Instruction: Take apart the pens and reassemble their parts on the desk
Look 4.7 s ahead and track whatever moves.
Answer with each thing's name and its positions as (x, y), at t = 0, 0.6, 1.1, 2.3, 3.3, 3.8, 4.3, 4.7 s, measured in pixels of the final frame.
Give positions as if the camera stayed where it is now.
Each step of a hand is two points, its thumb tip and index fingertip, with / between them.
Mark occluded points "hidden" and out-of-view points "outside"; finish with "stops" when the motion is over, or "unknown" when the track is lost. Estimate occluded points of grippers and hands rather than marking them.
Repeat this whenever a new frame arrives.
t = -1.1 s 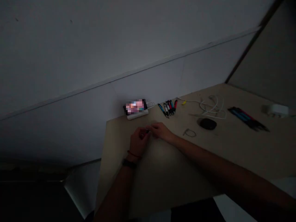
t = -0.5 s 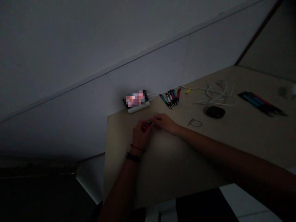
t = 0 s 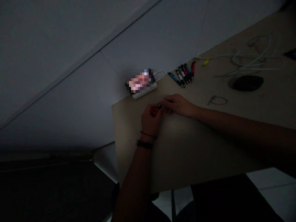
left hand: (164, 108)/(159, 108) (163, 106)/(158, 107) (163, 107)/(159, 107) (163, 107)/(165, 111) (164, 108)/(161, 109) (159, 106)/(163, 117) (165, 109)/(162, 107) (162, 108)/(164, 112)
right hand: (155, 103)/(165, 110) (156, 101)/(162, 110) (154, 100)/(163, 109) (161, 95)/(170, 105) (161, 97)/(170, 106) stops

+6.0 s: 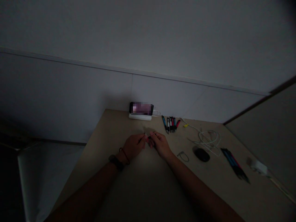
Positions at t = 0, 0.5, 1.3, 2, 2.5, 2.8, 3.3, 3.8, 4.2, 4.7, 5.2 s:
left hand: (147, 136)/(145, 147) (147, 136)/(145, 145) (146, 135)/(145, 144) (146, 135)/(144, 145) (150, 141)/(146, 139) (147, 137)/(146, 144) (149, 139)/(147, 139) (147, 136)/(146, 143) (146, 136)/(146, 143) (148, 139)/(147, 139) (147, 136)/(146, 145)
right hand: (150, 132)/(152, 143) (150, 133)/(152, 139) (150, 133)/(150, 139) (148, 135)/(148, 138) (148, 133)/(149, 136) (148, 134)/(149, 137) (149, 134)/(150, 135) (149, 133)/(149, 137) (149, 134)/(148, 135) stops

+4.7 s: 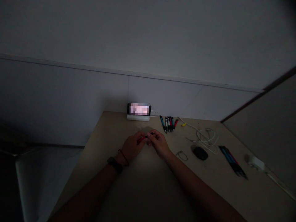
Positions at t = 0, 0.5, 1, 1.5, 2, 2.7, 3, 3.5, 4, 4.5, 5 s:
right hand: (147, 134)/(149, 136) (148, 134)/(148, 135) (147, 134)/(148, 136) (147, 135)/(148, 137) (147, 135)/(147, 138) (146, 135)/(147, 138) (148, 134)/(147, 138) (148, 133)/(149, 135) (149, 133)/(150, 134) (151, 131)/(149, 134) (157, 128)/(154, 130)

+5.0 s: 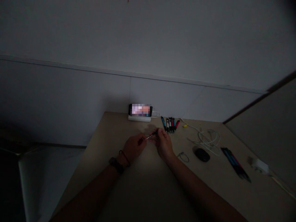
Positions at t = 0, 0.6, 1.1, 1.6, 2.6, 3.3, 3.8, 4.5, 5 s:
black pen grip section: (155, 132) (156, 132) (154, 133) (158, 131) (157, 133) (158, 137) stops
right hand: (158, 129)/(155, 131) (161, 128)/(157, 130) (158, 129)/(154, 130) (152, 133)/(154, 130) (149, 135)/(153, 134) (147, 136)/(152, 139) stops

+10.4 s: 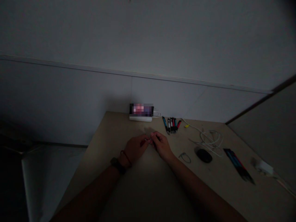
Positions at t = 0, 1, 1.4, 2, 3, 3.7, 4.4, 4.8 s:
red pen barrel: (144, 142) (134, 134) (135, 134) (137, 135) (142, 138) stops
black pen grip section: (158, 138) (159, 132) (155, 132) (153, 137) hidden hidden hidden hidden
left hand: (150, 142)/(149, 144) (139, 130)/(140, 134) (141, 130)/(141, 135) (143, 132)/(143, 137) (147, 138)/(148, 140) (147, 137)/(146, 141) stops
right hand: (150, 134)/(151, 142) (155, 130)/(157, 125) (152, 134)/(153, 130) (153, 132)/(153, 131) (149, 139)/(144, 135) (151, 137)/(146, 132) (152, 137)/(149, 138) (151, 136)/(150, 139)

